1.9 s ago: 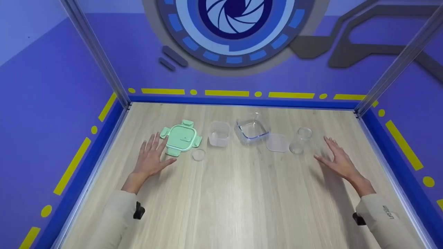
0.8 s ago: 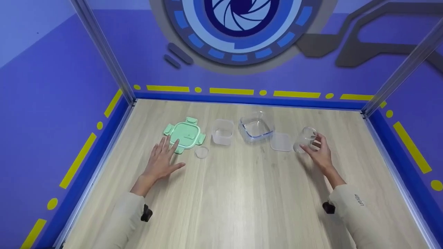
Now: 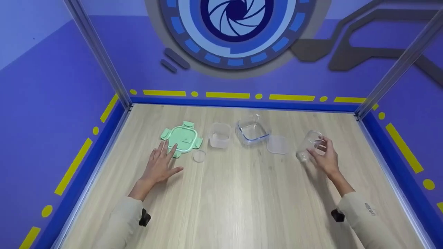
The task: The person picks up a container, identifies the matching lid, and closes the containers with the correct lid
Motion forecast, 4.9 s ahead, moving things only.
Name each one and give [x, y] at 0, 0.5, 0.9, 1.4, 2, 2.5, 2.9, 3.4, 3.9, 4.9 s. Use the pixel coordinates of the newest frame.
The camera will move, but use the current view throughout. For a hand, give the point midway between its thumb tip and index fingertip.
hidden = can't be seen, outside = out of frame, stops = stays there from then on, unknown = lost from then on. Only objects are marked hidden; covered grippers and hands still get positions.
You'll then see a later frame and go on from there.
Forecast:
tall clear cylindrical jar: [309, 146] [292, 148] [267, 153] [249, 158] stops
small round translucent lid: [199, 156] [199, 156] [199, 156] [199, 156] [199, 156] [199, 156] [199, 155] [199, 156] [202, 158] [226, 153]
right hand: [315, 146] [300, 147] [273, 152] [255, 159] [252, 162] stops

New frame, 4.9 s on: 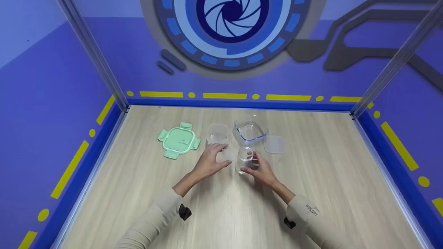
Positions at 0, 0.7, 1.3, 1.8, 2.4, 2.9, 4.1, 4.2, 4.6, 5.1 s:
small round translucent lid: [224, 154] [239, 150] [245, 152] stops
left hand: [232, 156] [243, 153] [249, 154] stops

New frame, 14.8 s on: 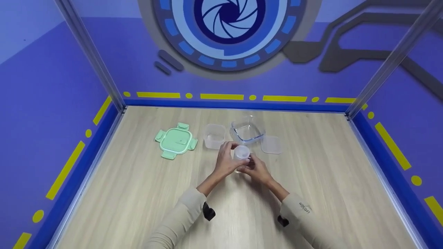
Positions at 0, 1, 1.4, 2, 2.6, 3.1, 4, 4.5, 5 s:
tall clear cylindrical jar: [241, 160] [240, 160] [240, 160] [239, 159] [239, 159] [239, 159] [303, 132] [317, 135] [315, 134]
small round translucent lid: [242, 152] [241, 152] [241, 152] [240, 151] [240, 151] [240, 151] [307, 122] [321, 128] [320, 127]
left hand: [246, 155] [245, 154] [245, 153] [246, 154] [246, 155] [245, 155] [188, 155] [185, 157] [183, 152]
right hand: [243, 165] [242, 164] [241, 161] [241, 160] [239, 162] [239, 163] [306, 133] [318, 139] [319, 145]

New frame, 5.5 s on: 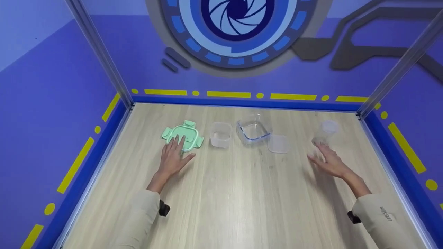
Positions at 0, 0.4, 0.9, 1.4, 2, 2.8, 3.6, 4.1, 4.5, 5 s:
square glass container: [253, 130] [253, 130] [253, 130] [253, 130] [254, 134] [252, 157] stops
mint green snap-lock lid: [183, 138] [183, 138] [183, 138] [183, 138] [183, 138] [183, 138] [183, 137] [183, 138] [183, 142] [183, 153]
left hand: [192, 148] [197, 147] [195, 150] [189, 155] [189, 155] [191, 154] [177, 145] [178, 143] [177, 146] [172, 156]
right hand: [314, 153] [298, 151] [284, 143] [275, 131] [270, 138] [269, 162] stops

